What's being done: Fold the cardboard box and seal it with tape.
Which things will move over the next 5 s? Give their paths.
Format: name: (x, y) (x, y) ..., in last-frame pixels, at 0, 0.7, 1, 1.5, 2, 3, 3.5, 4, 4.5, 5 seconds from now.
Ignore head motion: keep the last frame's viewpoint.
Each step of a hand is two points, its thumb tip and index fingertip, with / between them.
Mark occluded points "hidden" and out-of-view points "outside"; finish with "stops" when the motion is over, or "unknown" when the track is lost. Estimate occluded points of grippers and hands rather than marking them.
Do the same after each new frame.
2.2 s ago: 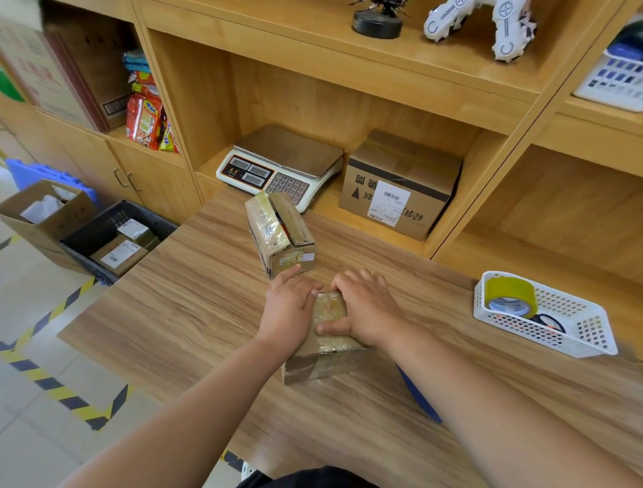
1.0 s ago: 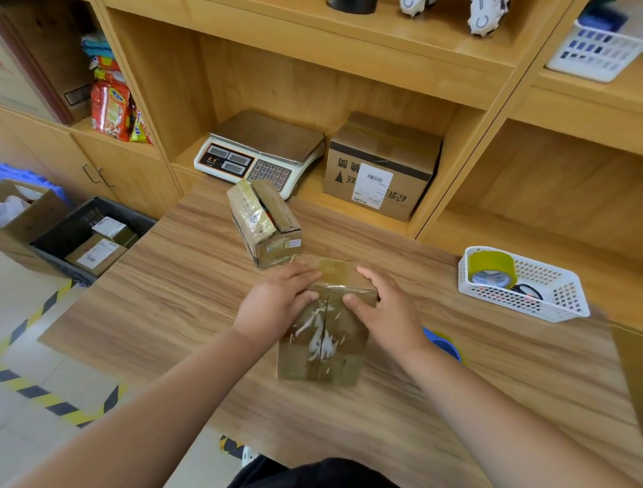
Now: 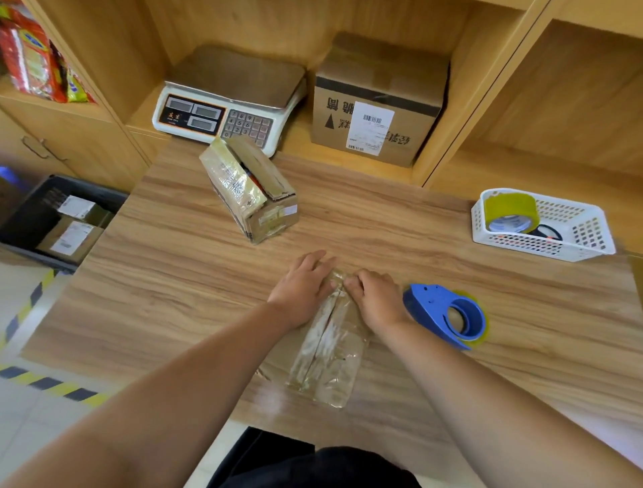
taped cardboard box with shipping label: (321, 340) (313, 337) (318, 293) (314, 282) (312, 287) (317, 298) (311, 301) (319, 299) (320, 300) (317, 307)
left hand: (334, 279)/(335, 252) (325, 276)/(325, 246) (310, 284)/(308, 247) (309, 328)/(304, 282) (305, 329)/(295, 284) (290, 343)/(280, 309) (292, 312)/(270, 255) (301, 278)/(269, 237) (275, 269)/(272, 237) (266, 289)/(271, 291)
right hand: (344, 278)/(353, 286) (314, 316)/(349, 266) (324, 278)/(377, 272) (308, 296)/(319, 280) (313, 305)/(326, 286) (306, 319)/(302, 294) (342, 293)/(363, 257) (345, 279)/(364, 252) (368, 286)/(366, 257) (361, 289)/(367, 263)

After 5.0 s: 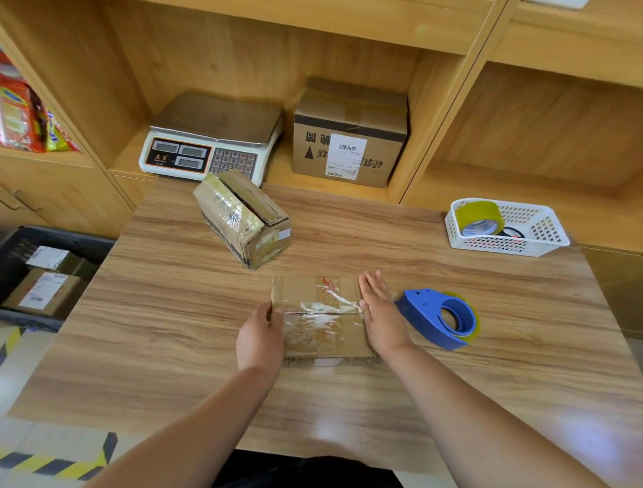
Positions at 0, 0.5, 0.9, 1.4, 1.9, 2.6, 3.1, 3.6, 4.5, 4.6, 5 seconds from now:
taped cardboard box with shipping label: (323, 319) (320, 292) (330, 289) (332, 302) (334, 308) (334, 309) (335, 309) (332, 310) (334, 309) (336, 310) (345, 295)
left hand: (274, 307)/(277, 310) (283, 256)/(280, 236) (329, 267)/(343, 253) (344, 296)/(324, 227) (345, 277)/(337, 256) (318, 252)/(335, 257) (331, 254)/(333, 264) (322, 250)/(332, 258) (329, 252)/(336, 259) (329, 251)/(325, 251) (338, 248)/(322, 258)
right hand: (361, 297)/(363, 273) (355, 284)/(371, 266) (390, 257)/(367, 260) (337, 301)/(348, 238) (336, 270)/(358, 265) (326, 268)/(347, 268) (344, 256)/(341, 267) (324, 274)/(337, 253) (344, 259)/(338, 259) (352, 250)/(344, 258) (372, 243)/(362, 259)

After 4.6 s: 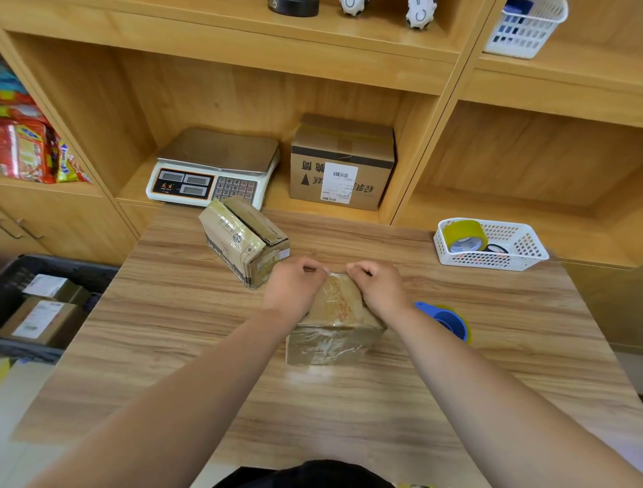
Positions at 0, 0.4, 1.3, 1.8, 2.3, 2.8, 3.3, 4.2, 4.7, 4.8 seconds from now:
taped cardboard box with shipping label: (336, 320) (343, 305) (322, 303) (321, 306) (320, 304) (322, 310) stops
left hand: (327, 265)/(323, 265) (336, 261)/(321, 272) (323, 346)/(283, 294) (314, 343)/(287, 291) (319, 341)/(317, 263) (329, 303)/(332, 248) (333, 281)/(332, 257) (324, 254)/(331, 258) (322, 251)/(325, 261) (319, 250)/(322, 260)
right hand: (348, 263)/(342, 271) (366, 257)/(357, 272) (314, 336)/(344, 283) (317, 306)/(345, 252) (319, 293)/(337, 256) (322, 292)/(336, 260) (327, 274)/(342, 268) (334, 260)/(345, 269) (328, 264)/(338, 267) (322, 270)/(331, 260)

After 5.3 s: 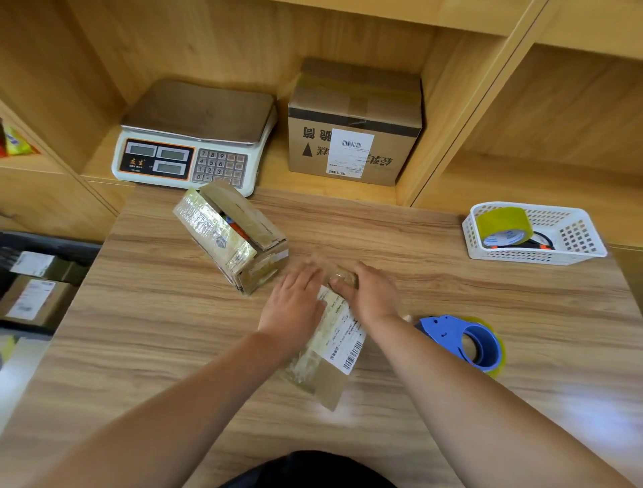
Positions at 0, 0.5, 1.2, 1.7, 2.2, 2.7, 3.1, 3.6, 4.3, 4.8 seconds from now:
taped cardboard box with shipping label: (323, 332) (309, 327) (305, 341) (307, 345) (302, 347) (305, 378) (305, 373) (304, 384) (306, 386) (303, 370)
left hand: (323, 293)/(320, 256) (340, 376)/(328, 318) (303, 389)/(288, 346) (286, 380)/(246, 343) (296, 392)/(235, 359) (297, 351)/(298, 320) (298, 367)/(294, 340) (292, 385)/(294, 362) (274, 391)/(248, 362) (263, 377)/(257, 355)
right hand: (331, 276)/(346, 274) (346, 297)/(367, 304) (324, 353)/(330, 324) (350, 337)/(372, 299) (341, 328)/(335, 292) (307, 370)/(299, 337) (315, 384)/(304, 327) (305, 403)/(314, 314) (291, 459)/(297, 383) (309, 409)/(291, 369)

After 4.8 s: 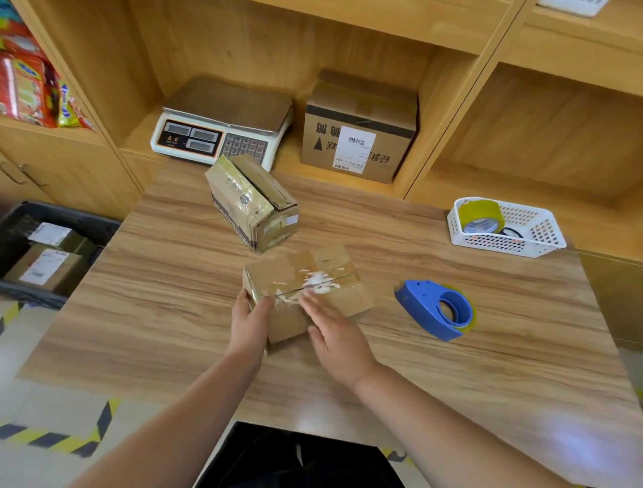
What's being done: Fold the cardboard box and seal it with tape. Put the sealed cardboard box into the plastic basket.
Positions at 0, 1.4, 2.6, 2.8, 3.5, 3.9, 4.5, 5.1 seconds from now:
taped cardboard box with shipping label: (306, 294) (306, 298) outside outside outside outside outside outside
left hand: (274, 295)/(269, 283) (265, 292)/(270, 291) outside outside outside outside outside outside
right hand: (309, 323)/(298, 290) (339, 263)/(348, 270) outside outside outside outside outside outside

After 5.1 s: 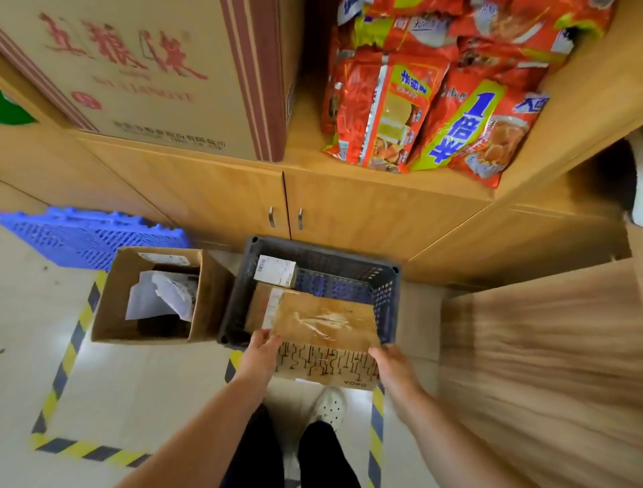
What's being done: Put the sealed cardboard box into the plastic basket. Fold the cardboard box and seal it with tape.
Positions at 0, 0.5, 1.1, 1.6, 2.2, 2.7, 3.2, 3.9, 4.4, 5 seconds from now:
taped cardboard box with shipping label: (323, 337) (282, 317) (274, 314) (273, 308) stops
left hand: (276, 334)/(275, 331) (250, 320)/(246, 315) (254, 327)/(242, 311) (263, 309)/(268, 303) (345, 306)/(358, 298) outside outside outside outside outside
right hand: (371, 350)/(368, 360) (303, 339)/(303, 334) (294, 340)/(289, 331) (299, 322)/(299, 314) (404, 354)/(391, 334) outside outside outside outside outside

